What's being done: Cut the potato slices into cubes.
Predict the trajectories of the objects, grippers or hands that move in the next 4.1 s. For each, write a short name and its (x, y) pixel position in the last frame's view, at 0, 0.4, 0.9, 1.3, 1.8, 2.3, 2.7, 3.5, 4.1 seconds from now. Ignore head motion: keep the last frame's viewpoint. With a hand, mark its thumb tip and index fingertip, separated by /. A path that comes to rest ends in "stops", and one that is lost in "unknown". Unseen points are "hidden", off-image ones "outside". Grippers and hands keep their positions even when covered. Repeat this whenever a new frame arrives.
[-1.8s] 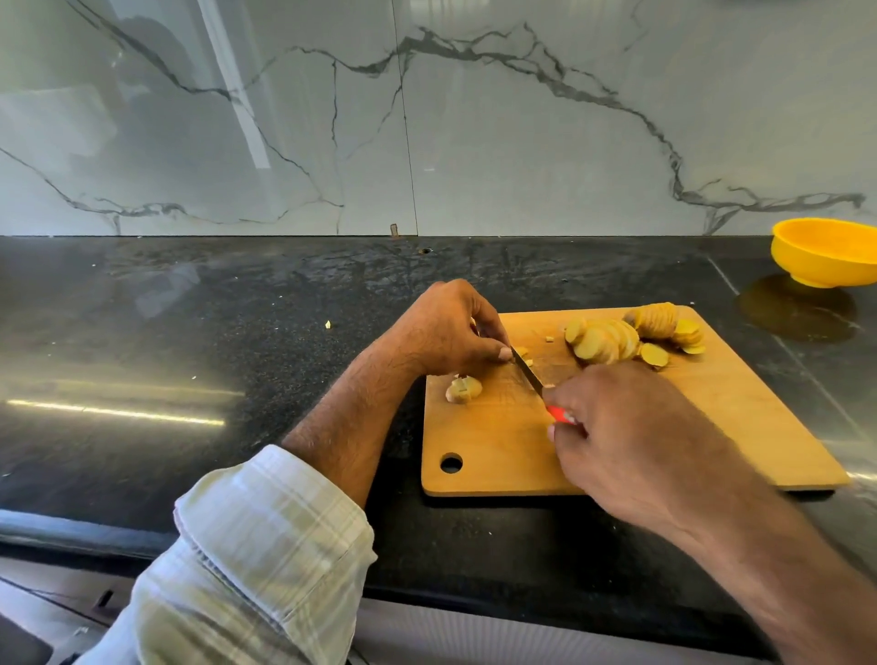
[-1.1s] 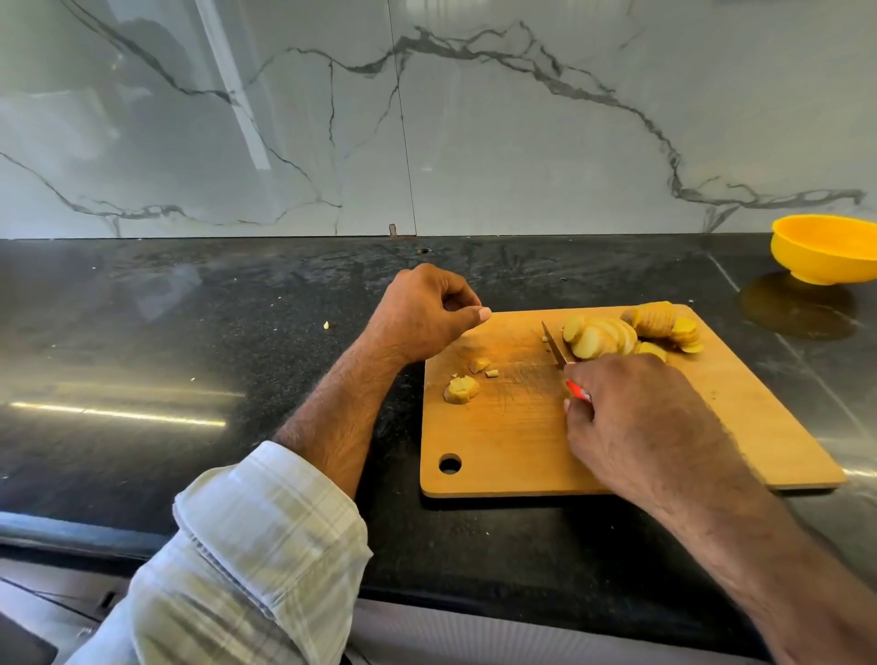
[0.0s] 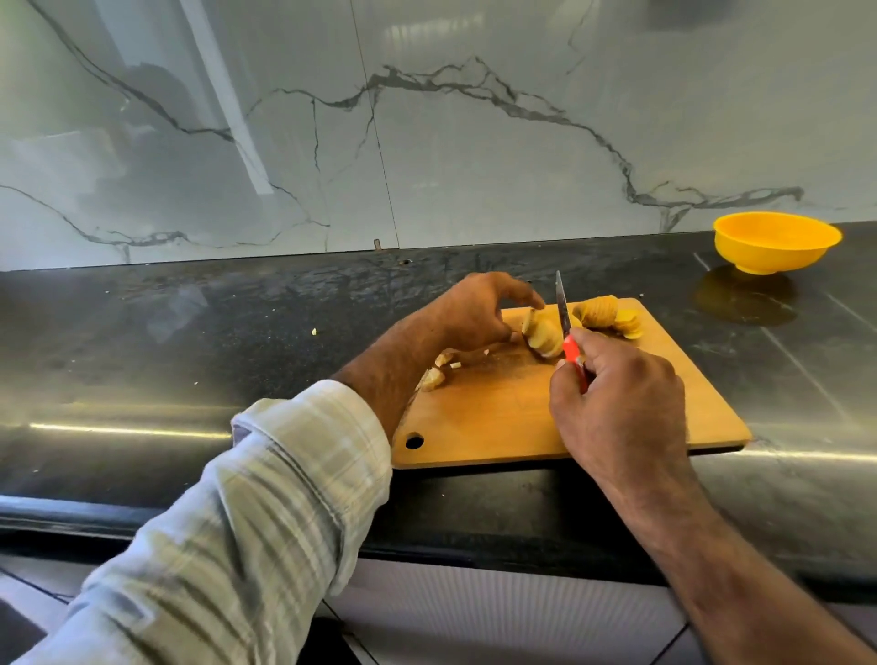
small knife with red handle: (567, 333) (526, 372) (528, 356) (525, 367) (516, 359) (509, 354) (511, 353) (507, 360) (504, 361)
small potato slice: (529, 322) (460, 284) (465, 298) (490, 336) stops
left hand: (518, 336)/(540, 306) (456, 290)/(449, 285) (454, 295)/(464, 287) (490, 326)/(487, 319) (489, 344)/(496, 337) (493, 341)/(501, 338) (488, 340)/(497, 336) stops
right hand: (555, 353)/(569, 322) (516, 387)/(520, 354) (530, 371)/(527, 345) (518, 383)/(517, 352) (509, 366)/(509, 338) (502, 378)/(504, 352) (510, 372)/(511, 361) (504, 377)/(501, 363) (500, 372)/(501, 363)

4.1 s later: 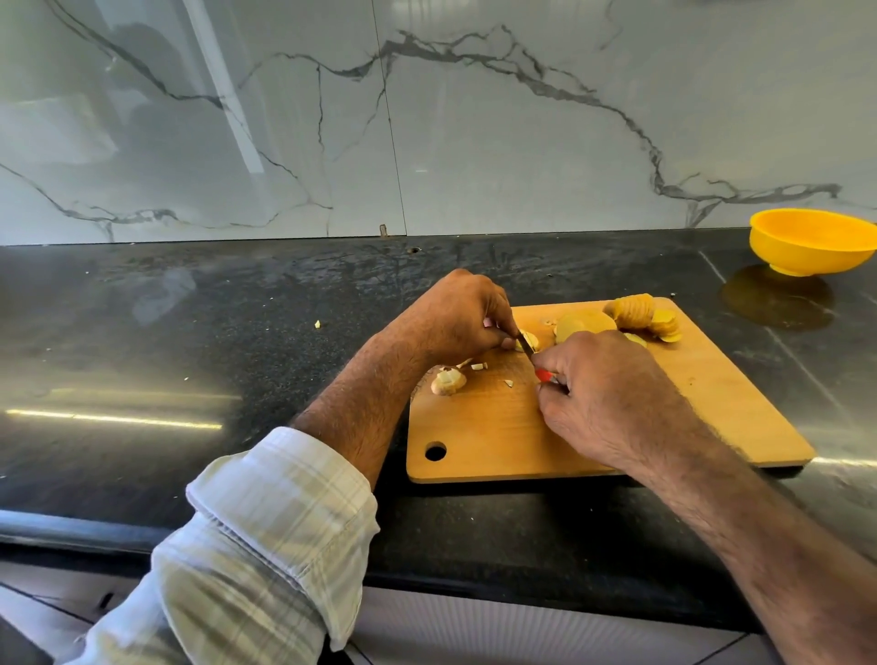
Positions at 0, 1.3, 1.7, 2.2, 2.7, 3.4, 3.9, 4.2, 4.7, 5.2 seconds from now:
small knife with red handle: (536, 365) (549, 362) (553, 368) (531, 372) (521, 359) (508, 365) (510, 373) (503, 363) (540, 356) (497, 368)
small potato slice: (525, 341) (505, 340) (507, 343) (504, 350) (502, 348) (500, 345) (503, 347) (500, 345) (503, 343) (449, 359)
left hand: (509, 337)/(517, 333) (515, 349)/(515, 315) (511, 352)/(511, 320) (502, 347)/(502, 340) (496, 349)/(500, 341) (492, 349)/(497, 342) (485, 346)/(489, 343) (486, 347)/(490, 342) (474, 301)/(471, 302) (461, 281)/(458, 284)
right hand: (532, 378)/(531, 366) (550, 372)/(541, 347) (549, 378)/(546, 354) (525, 390)/(529, 386) (514, 383)/(519, 364) (497, 393)/(503, 363) (501, 395)/(503, 374) (494, 384)/(497, 360) (532, 362)/(534, 343) (498, 379)/(485, 353)

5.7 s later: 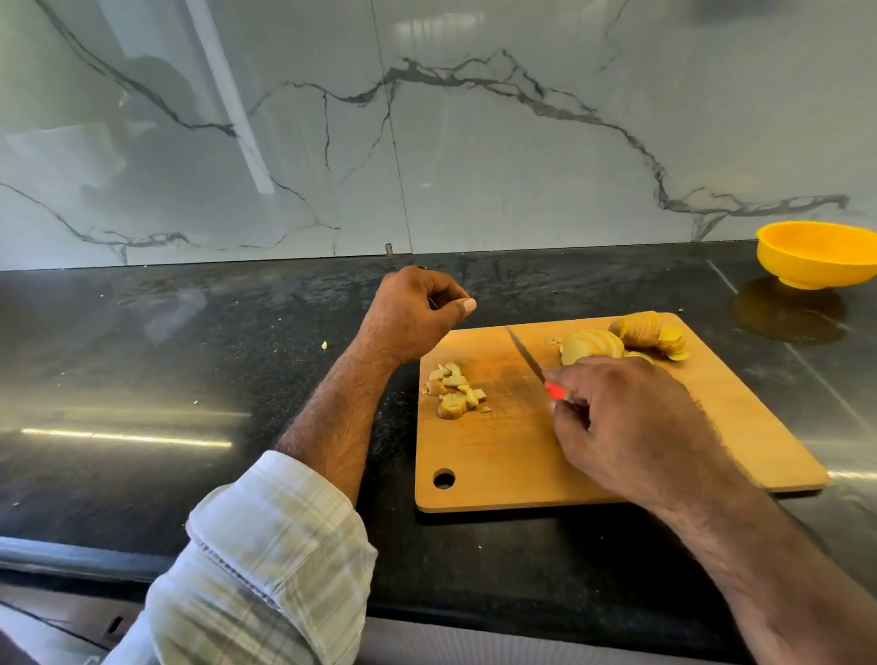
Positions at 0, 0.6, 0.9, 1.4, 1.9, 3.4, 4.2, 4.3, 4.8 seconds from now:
small knife with red handle: (545, 381) (625, 342) (627, 341) (616, 348) (611, 348) (601, 350) stops
thick potato slice: (577, 350) (577, 350) (577, 356) (564, 356) (562, 340) (537, 352) (524, 354) (531, 346) (514, 352)
thin potato slice: hidden hidden hidden hidden (653, 367) (599, 373) (588, 381) (596, 389) (596, 389)
left hand: (470, 298)/(465, 301) (578, 370)/(566, 326) (582, 374)/(579, 336) (579, 375)/(569, 338) (577, 345)/(561, 338) (558, 371)/(541, 339) (538, 371)/(540, 356) (549, 363)/(549, 345) (534, 372)/(531, 351)
right hand: (540, 393)/(532, 360) (617, 350)/(619, 330) (615, 351)/(624, 340) (604, 352)/(612, 332) (601, 353)/(607, 336) (592, 359)/(600, 330) stops

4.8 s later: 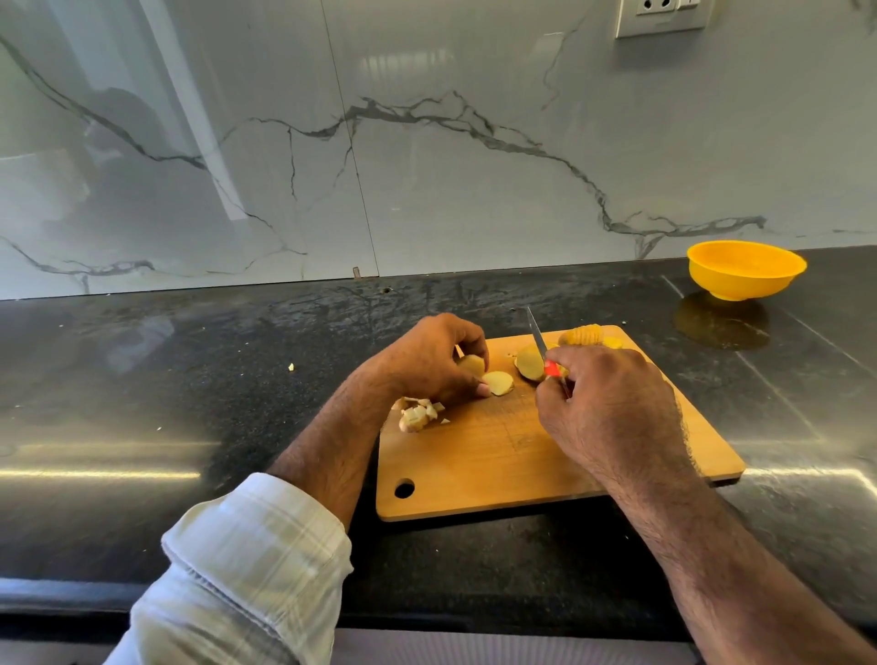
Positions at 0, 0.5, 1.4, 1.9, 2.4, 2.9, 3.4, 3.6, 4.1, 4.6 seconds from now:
small knife with red handle: (547, 361) (540, 360) (513, 396) (509, 397) (501, 391) (492, 396) (484, 387) (478, 374) (484, 392) (481, 396)
thick potato slice: (471, 366) (463, 347) (454, 365) (471, 375) stops
left hand: (490, 384)/(487, 365) (465, 359)/(473, 346) (455, 348)/(449, 334) (461, 379)/(470, 364) stops
right hand: (537, 369)/(545, 343) (531, 370)/(537, 348) (491, 414)/(505, 378) (502, 403)/(508, 382) (493, 402)/(495, 368) (482, 410)/(490, 407) (484, 418)/(494, 406) (473, 416)/(479, 392) (481, 432)/(486, 421) (482, 426)/(489, 425)

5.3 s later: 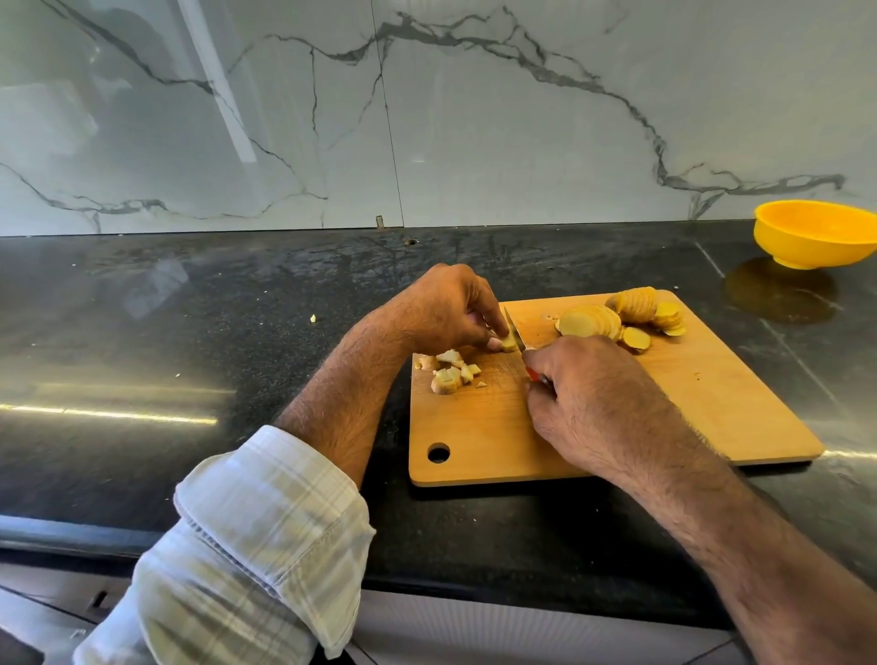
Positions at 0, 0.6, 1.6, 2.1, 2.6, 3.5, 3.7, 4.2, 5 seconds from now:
small knife with red handle: (526, 357) (520, 353) (531, 363) (527, 368) (526, 364) (523, 365) (522, 364) (514, 356) (578, 363)
left hand: (498, 341)/(505, 331) (499, 342)/(507, 332) (498, 340)/(504, 331) (496, 339)/(500, 329) (491, 339)/(503, 330) (479, 336)/(497, 331) (476, 336)/(496, 331) (482, 340)/(493, 334) (529, 325)/(541, 321)
right hand: (525, 381)/(540, 383) (511, 385)/(524, 377) (525, 376)/(520, 360) (533, 385)/(541, 383) (527, 387)/(537, 384) (516, 377)/(511, 355) (520, 378)/(510, 358) (513, 367)/(511, 355) (570, 379)/(568, 343)

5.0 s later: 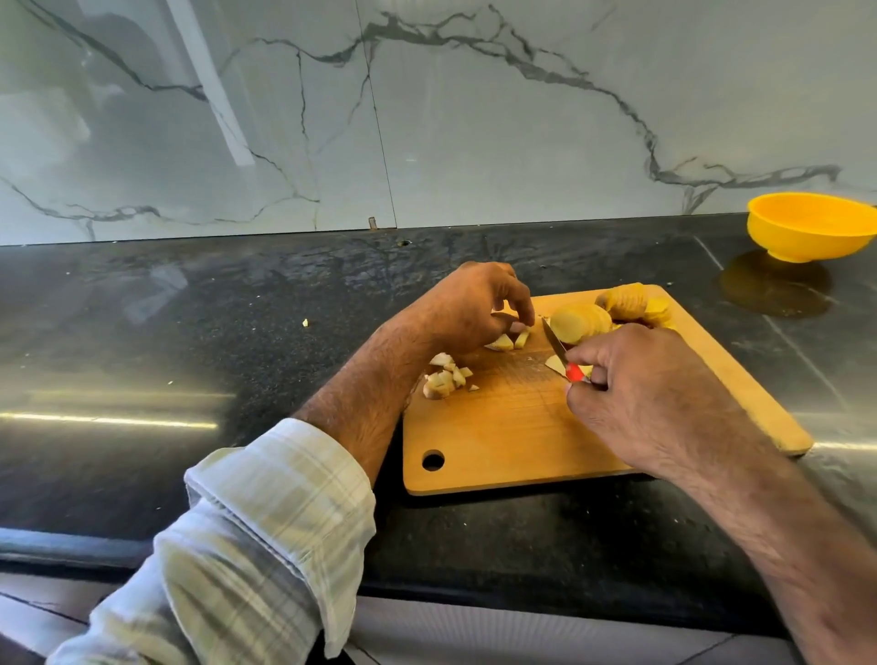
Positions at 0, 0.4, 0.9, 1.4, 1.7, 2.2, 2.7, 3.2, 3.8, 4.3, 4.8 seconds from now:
small knife with red handle: (567, 363) (535, 369) (571, 361) (570, 362) (566, 367) (560, 371) (551, 372) (537, 367) (523, 356) (523, 369) (516, 357)
left hand: (520, 325)/(532, 321) (497, 297)/(505, 294) (492, 319)/(521, 319) (531, 331)/(500, 306) (512, 350)/(511, 312) (517, 346)/(513, 314) (512, 340)/(509, 317) (505, 338)/(507, 329) (504, 339)/(505, 332) (498, 338)/(498, 330) (499, 339)/(498, 330)
right hand: (559, 380)/(558, 343) (533, 381)/(527, 344) (571, 377)/(567, 342) (566, 377)/(560, 341) (565, 381)/(558, 346) (552, 385)/(551, 349) (544, 387)/(542, 347) (530, 382)/(528, 353) (513, 380)/(518, 345) (514, 383)/(517, 365) (506, 389)/(512, 348)

